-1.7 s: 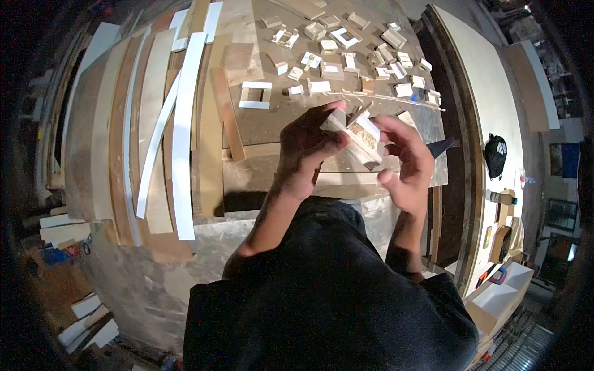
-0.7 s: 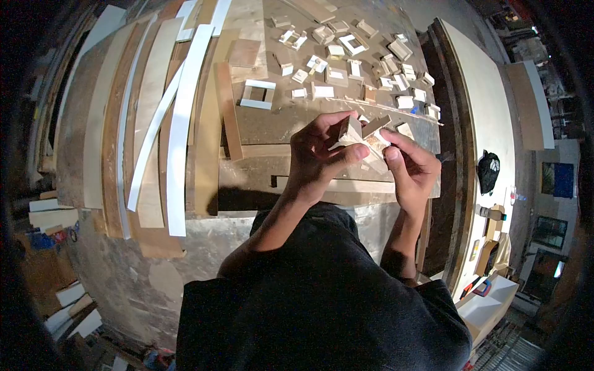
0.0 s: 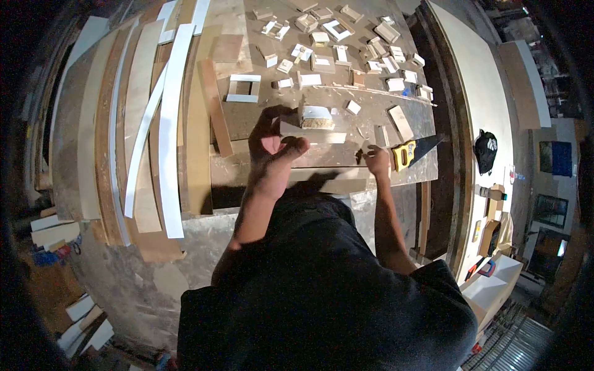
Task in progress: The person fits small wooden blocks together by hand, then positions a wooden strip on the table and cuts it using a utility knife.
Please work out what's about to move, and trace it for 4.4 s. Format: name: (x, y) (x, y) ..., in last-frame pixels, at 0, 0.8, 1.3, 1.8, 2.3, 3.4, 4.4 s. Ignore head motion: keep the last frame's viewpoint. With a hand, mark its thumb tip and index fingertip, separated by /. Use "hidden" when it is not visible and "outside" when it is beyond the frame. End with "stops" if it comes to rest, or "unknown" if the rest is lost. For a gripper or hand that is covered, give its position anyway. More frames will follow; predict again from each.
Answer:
miniature wooden assembly with white block: (314, 125) (341, 134) (363, 160) (356, 170) (359, 170) (332, 189) (425, 166)
small thin wooden slat: hidden (395, 135) (390, 190) (387, 181) (382, 184) (399, 176) (470, 160)
left hand: (309, 142)/(291, 109) (348, 171)/(306, 117) (370, 209)/(334, 133) (367, 220)/(329, 140) (360, 223)/(317, 139) (310, 188)/(337, 128) (421, 154)/(408, 120)
right hand: (363, 153)/(368, 147) (393, 136)/(397, 132) (395, 202)/(403, 198) (398, 187)/(402, 187) (390, 183)/(399, 186) (411, 185)/(421, 172) (476, 167)/(477, 162)

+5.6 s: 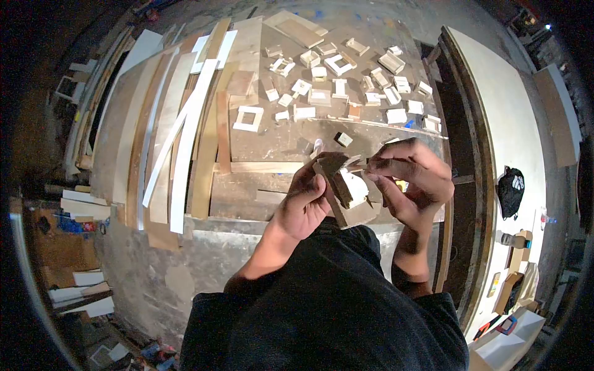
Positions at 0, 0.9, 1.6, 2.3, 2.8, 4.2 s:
miniature wooden assembly with white block: (347, 190) (349, 179) (328, 148) (338, 157) (327, 141) (382, 130)
small thin wooden slat: (360, 167) (378, 157) (347, 172) hidden hidden hidden
left hand: (316, 178)/(336, 155) (330, 181)/(329, 148) (318, 161)/(304, 139) (343, 178)/(317, 151) (300, 144)/(304, 135) (264, 180)/(262, 182)
right hand: (375, 178)/(375, 165) (384, 159)/(388, 152) (350, 182)/(353, 179) (355, 169)/(351, 146) (349, 154)/(351, 136) (387, 139)/(388, 127)

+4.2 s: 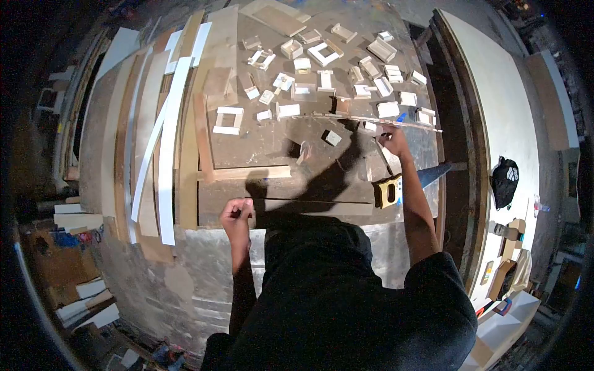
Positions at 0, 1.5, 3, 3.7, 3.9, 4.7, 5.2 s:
rectangular wooden block with white edge: (368, 168) (368, 168) (284, 195) (291, 184) (321, 189) (367, 160) (367, 160)
larger flat pale wooden block: (390, 158) (390, 158) (390, 158) (390, 158) (390, 158) (395, 143) (399, 141)
left hand: (248, 201)/(246, 203) (264, 207)/(265, 212) (258, 192)/(263, 181) (267, 180)/(269, 181) (278, 184)/(280, 185) (318, 201)/(314, 201) (312, 210)/(313, 198)
right hand: (379, 138)/(380, 124) (397, 147)/(406, 146) (275, 193)/(268, 195) (288, 192)/(284, 195) (322, 197)/(320, 187) (391, 158)/(402, 148) (399, 155)/(403, 154)

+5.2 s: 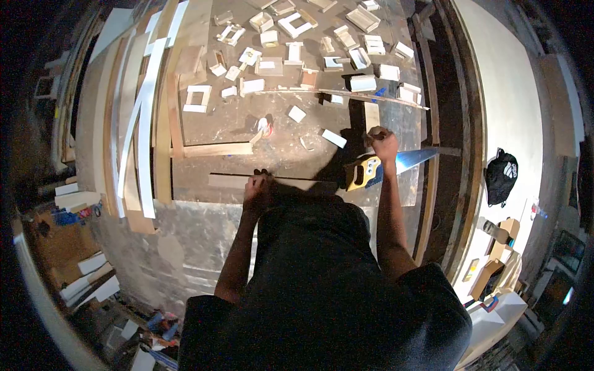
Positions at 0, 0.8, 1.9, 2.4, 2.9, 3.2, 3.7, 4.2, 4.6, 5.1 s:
rectangular wooden block with white edge: (334, 138) (331, 132) (286, 171) (306, 145) (297, 131) (307, 115) (280, 146) (235, 148) (233, 161) (233, 171)
small square wooden block: (296, 113) (296, 113) (296, 113) (296, 113) (299, 108) (318, 106) (257, 162) (240, 161) (236, 166) (238, 174)
long thin brown wooden strip: (275, 184) (247, 177) (226, 181) (221, 183) (222, 183) (210, 182) (186, 188) stops
left hand: (268, 189)/(269, 177) (239, 185)/(241, 171) (217, 189)/(217, 175) (214, 190)/(214, 176) (224, 191)/(218, 177) (216, 188)/(211, 178) (241, 176)/(238, 150) (220, 178)/(215, 147) (216, 180)/(214, 146) (220, 190)/(214, 156)
right hand: (367, 136)/(373, 134) (334, 144)/(338, 140) (298, 174)/(291, 177) (309, 152)/(303, 156) (290, 120)/(305, 113) (296, 118)/(308, 111) (254, 176)/(262, 158) (238, 159)/(246, 153) (228, 173)/(239, 156) (233, 180)/(238, 160)

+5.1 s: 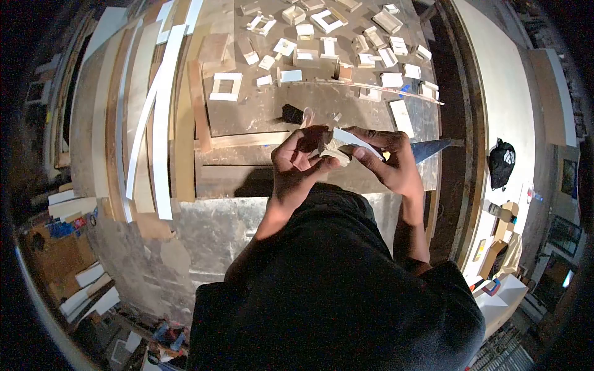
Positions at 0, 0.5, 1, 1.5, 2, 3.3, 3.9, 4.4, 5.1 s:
rectangular wooden block with white edge: (355, 144) (361, 150) (359, 150) (343, 145) (348, 143) (371, 126) (371, 126) (371, 126) (379, 130)
small square wooden block: (333, 152) (340, 158) (338, 158) (321, 152) (294, 155) (342, 131) (354, 123) (350, 160) (371, 156)
long thin brown wooden strip: (258, 172) (258, 172) (258, 172) (258, 172) (258, 172) (270, 171) (266, 171) (274, 170) (274, 170)
left hand: (337, 163)/(325, 130) (342, 168)/(328, 136) (339, 168)/(324, 133) (326, 163)/(313, 130) (296, 166)/(288, 147) (319, 178)/(314, 163) (295, 173)/(296, 157) (356, 167)/(349, 149) (373, 166)/(362, 142)
right hand: (354, 152)/(352, 135) (360, 159)/(355, 143) (358, 163)/(354, 143) (345, 160)/(347, 140) (350, 149)/(352, 145) (347, 134)/(344, 137) (358, 125)/(357, 121) (357, 158)/(353, 158) (385, 140)/(381, 132)

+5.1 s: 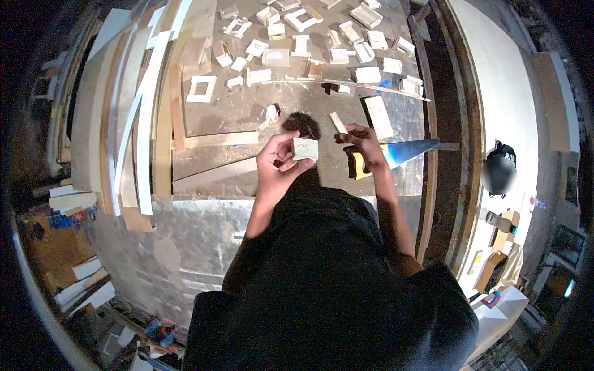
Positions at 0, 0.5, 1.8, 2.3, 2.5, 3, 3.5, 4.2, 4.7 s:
rectangular wooden block with white edge: (338, 124) (361, 142) (384, 154) (383, 155) (381, 156) (377, 157) (374, 155) (384, 153) (381, 152)
small square wooden block: (305, 149) (332, 146) (346, 151) (350, 154) (351, 153) (350, 151) (349, 148) (355, 162) (362, 163)
left hand: (311, 161)/(299, 134) (339, 162)/(322, 125) (345, 167)/(338, 128) (340, 155)/(347, 130) (337, 153)/(342, 130) (340, 151)/(345, 132) (335, 142)/(346, 129) (337, 156)/(346, 137) (349, 158)/(353, 139)
right hand: (345, 135)/(342, 128) (367, 159)/(358, 125) (405, 174)/(379, 123) (402, 176)/(374, 126) (397, 176)/(375, 127) (384, 177)/(373, 128) (383, 171)/(368, 129) (403, 170)/(375, 126) (392, 179)/(375, 123)

